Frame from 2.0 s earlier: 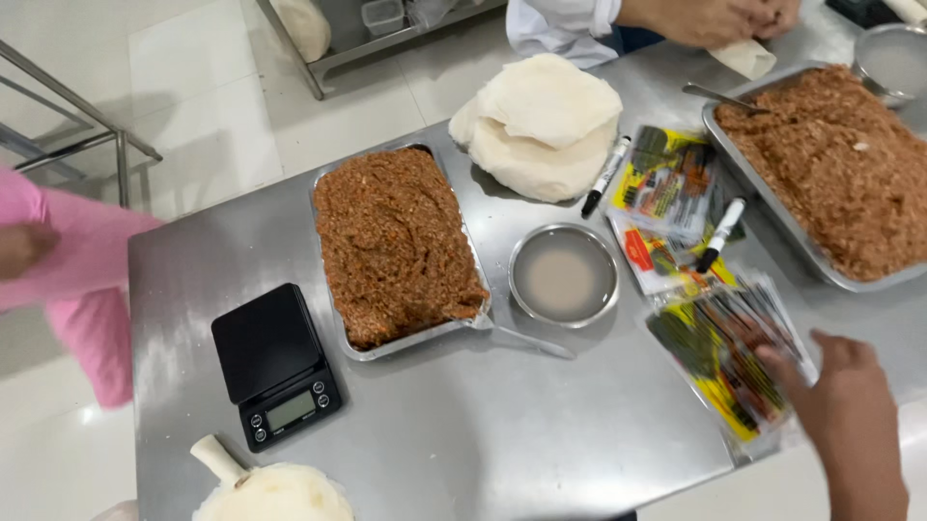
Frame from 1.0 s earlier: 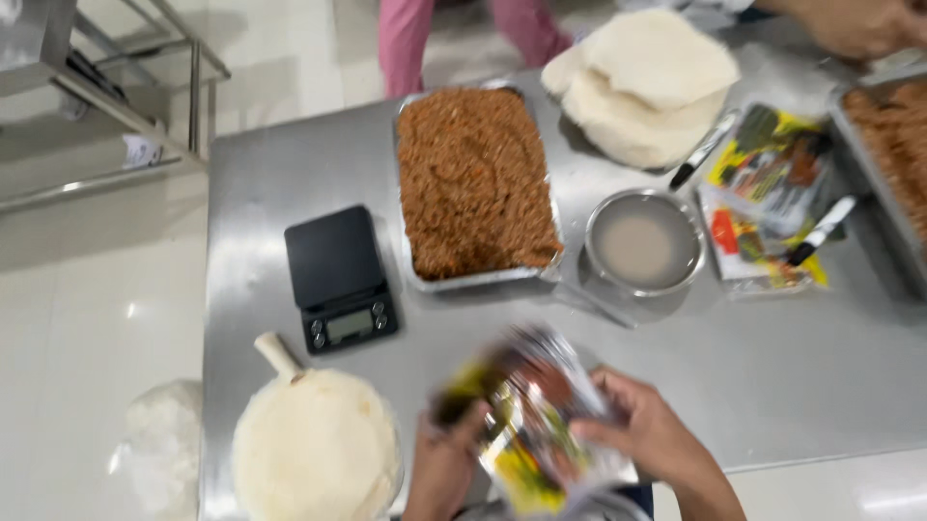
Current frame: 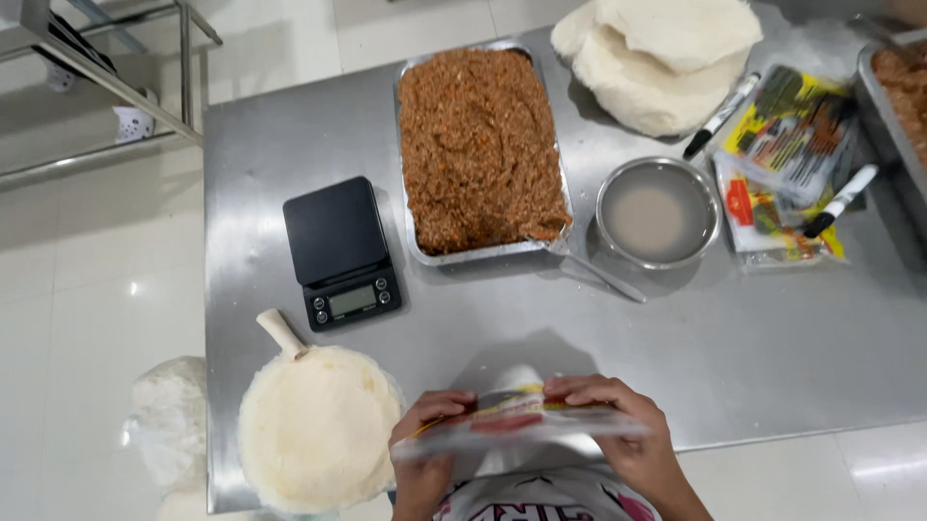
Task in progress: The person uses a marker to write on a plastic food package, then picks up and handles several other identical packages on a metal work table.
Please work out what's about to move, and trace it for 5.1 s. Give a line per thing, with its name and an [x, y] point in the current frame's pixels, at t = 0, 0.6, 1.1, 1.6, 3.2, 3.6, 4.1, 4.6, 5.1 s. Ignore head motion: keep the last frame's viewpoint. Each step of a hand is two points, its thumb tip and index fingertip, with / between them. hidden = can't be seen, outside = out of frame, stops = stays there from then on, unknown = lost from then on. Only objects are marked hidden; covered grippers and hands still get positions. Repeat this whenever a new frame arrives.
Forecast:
stack of yellow printed plastic packages: [519, 420] [535, 361] [516, 354] [468, 342] stops
white marker with black cap: [721, 114] [721, 114] [721, 114] [721, 114] [676, 243] [442, 275] [372, 284] [406, 279] [405, 267]
white marker with black cap: [840, 200] [840, 200] [909, 270] [678, 243] [667, 212] [621, 199] stops
left hand: [451, 433]/[462, 411] [477, 367]/[476, 348] [480, 356]/[475, 347] [520, 339]/[527, 320] [664, 237]/[623, 264] [503, 349]/[490, 353] [399, 298]/[397, 303] [445, 304]/[428, 322] [485, 339]/[481, 337]
right hand: [580, 418]/[570, 404] [586, 369]/[584, 357] [909, 281]/outside [707, 277]/[702, 281] [748, 319]/[752, 325] [514, 376]/[521, 413] [476, 388]/[489, 391] [460, 388]/[479, 403] [504, 377]/[498, 344]

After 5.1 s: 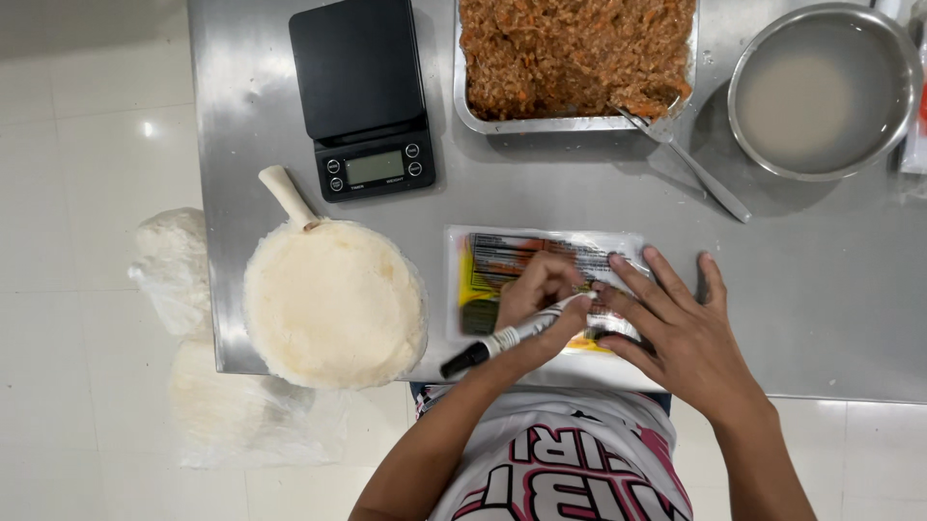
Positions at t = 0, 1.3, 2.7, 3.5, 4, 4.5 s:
white marker with black cap: [514, 334] [499, 343] [504, 344] [401, 340] [409, 336] [416, 343]
left hand: [582, 294]/[576, 290] [543, 302]/[522, 336] [546, 307]/[528, 336] [461, 286]/[442, 310] [459, 294]/[440, 323] [482, 292]/[459, 310]

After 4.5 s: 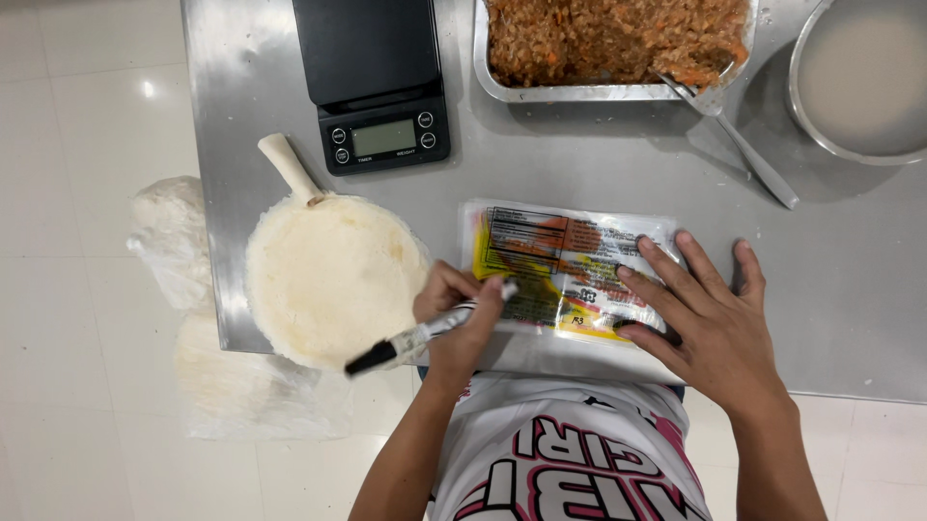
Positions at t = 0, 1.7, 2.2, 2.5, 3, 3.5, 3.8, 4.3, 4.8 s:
yellow printed plastic package: [569, 271] hidden [886, 273] stops
white marker with black cap: [429, 330] [377, 318] [508, 324] [505, 323] [516, 328] [513, 326] [487, 326] [386, 318] [351, 318]
left hand: [501, 279]/[475, 298] [432, 265]/[431, 278] [578, 290]/[551, 312] [543, 294]/[522, 316] [557, 291]/[539, 323] [558, 295]/[539, 317] [568, 277]/[538, 281] [427, 251]/[417, 257] [412, 262]/[397, 295]

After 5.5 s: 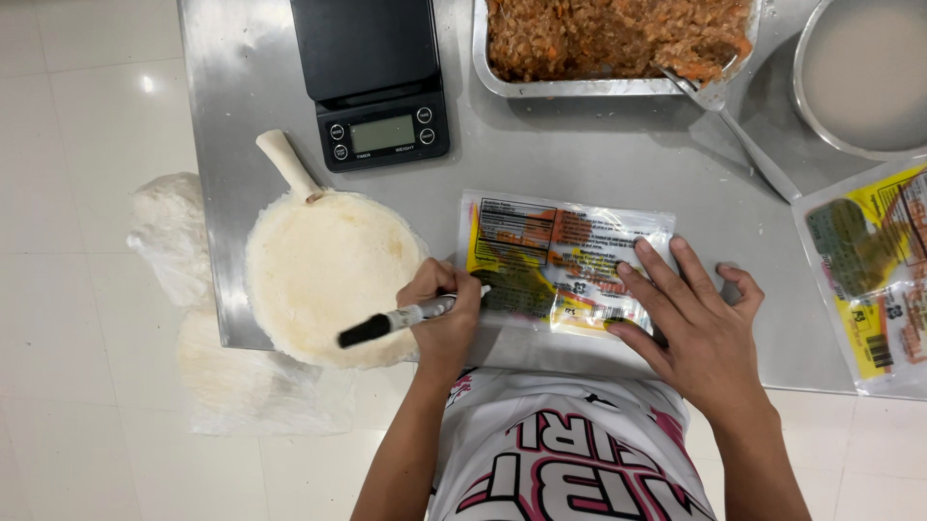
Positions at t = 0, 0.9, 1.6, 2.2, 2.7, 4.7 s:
yellow printed plastic package: [565, 265] [565, 265] [565, 265] [585, 284] hidden [920, 283]
white marker with black cap: [411, 314] [404, 335] [380, 342] [336, 349] [413, 329] [502, 332]
left hand: [465, 274]/[446, 304] [471, 275]/[452, 298] [446, 280]/[423, 300] [403, 291]/[387, 319] [458, 272]/[448, 259] [532, 299]/[533, 322]
right hand: [611, 322]/[622, 270] [613, 321]/[623, 271] [613, 322]/[622, 270] [671, 318]/[661, 297] unknown

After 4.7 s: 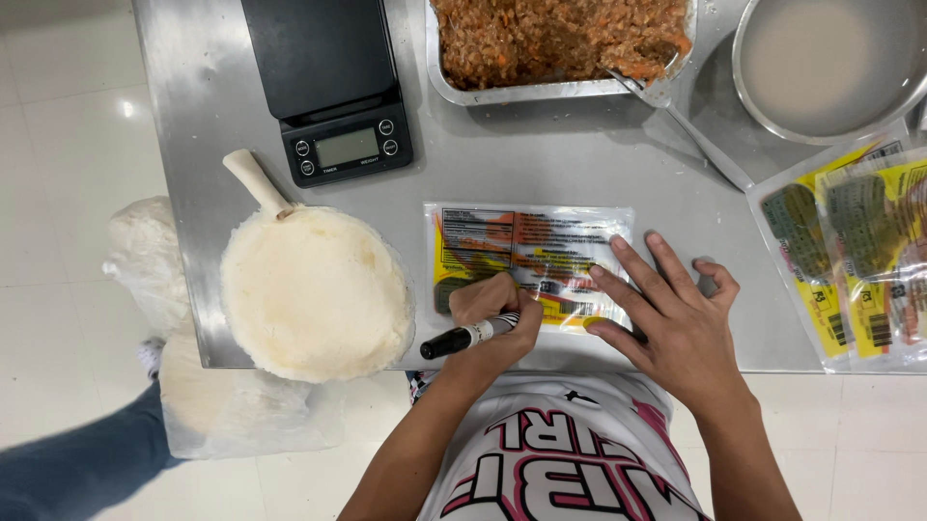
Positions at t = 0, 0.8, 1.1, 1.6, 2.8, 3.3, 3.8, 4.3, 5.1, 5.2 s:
yellow printed plastic package: [529, 268] [529, 268] [529, 268] [529, 268] [612, 280] [750, 274] [910, 267] stops
white marker with black cap: [478, 333] [370, 327] [381, 323] [390, 328] [292, 363] [366, 341] [461, 333] [467, 329] [481, 335] [454, 322]
left hand: [507, 298]/[506, 321] [427, 281]/[410, 312] [435, 279]/[417, 311] [452, 283]/[431, 315] [354, 296]/[345, 325] [429, 280]/[418, 281] [533, 288]/[505, 319] [517, 290]/[499, 323] [515, 290]/[505, 322] [501, 287]/[495, 316]
right hand: [589, 322]/[593, 271] [590, 321]/[594, 274] [589, 321]/[593, 273] [590, 321]/[594, 274] [747, 320]/[724, 303] unknown

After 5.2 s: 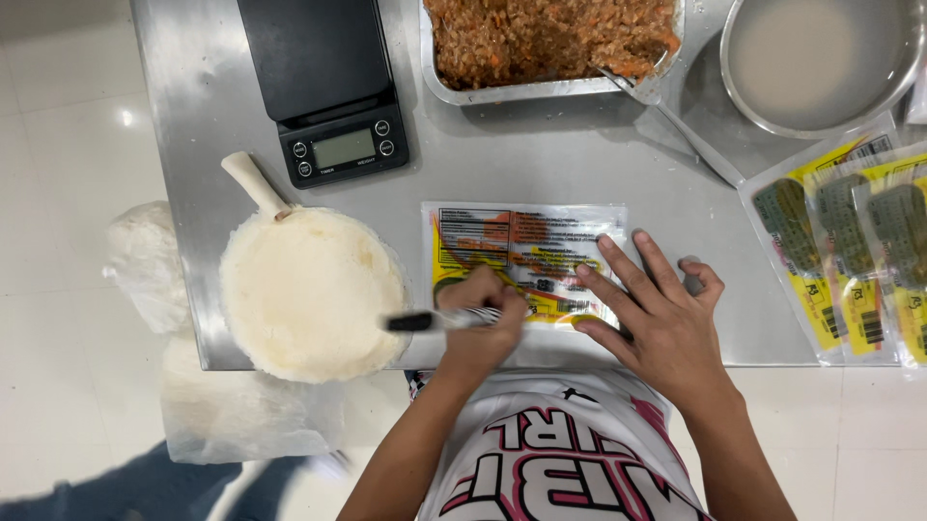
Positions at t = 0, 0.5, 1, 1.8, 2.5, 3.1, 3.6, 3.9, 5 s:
yellow printed plastic package: [524, 263] [524, 263] [524, 263] [524, 263] [524, 263] [564, 275] [924, 237] [902, 239] [902, 239]
white marker with black cap: [449, 318] [340, 324] [376, 324] [378, 326] [343, 340] [305, 386] [337, 358] [447, 346] [463, 316]
left hand: [496, 283]/[490, 311] [406, 264]/[388, 302] [431, 278]/[414, 310] [441, 268]/[421, 289] [411, 291]/[392, 322] [364, 298]/[358, 328] [386, 280]/[378, 291] [504, 287]/[501, 266] [517, 284]/[499, 316]
right hand: [577, 318]/[578, 269] [576, 317]/[578, 269] [575, 318]/[579, 270] [576, 316]/[579, 271] [576, 317]/[579, 270] [657, 300]/[635, 283] outside [750, 294]/[780, 250] [580, 320]/[582, 267]

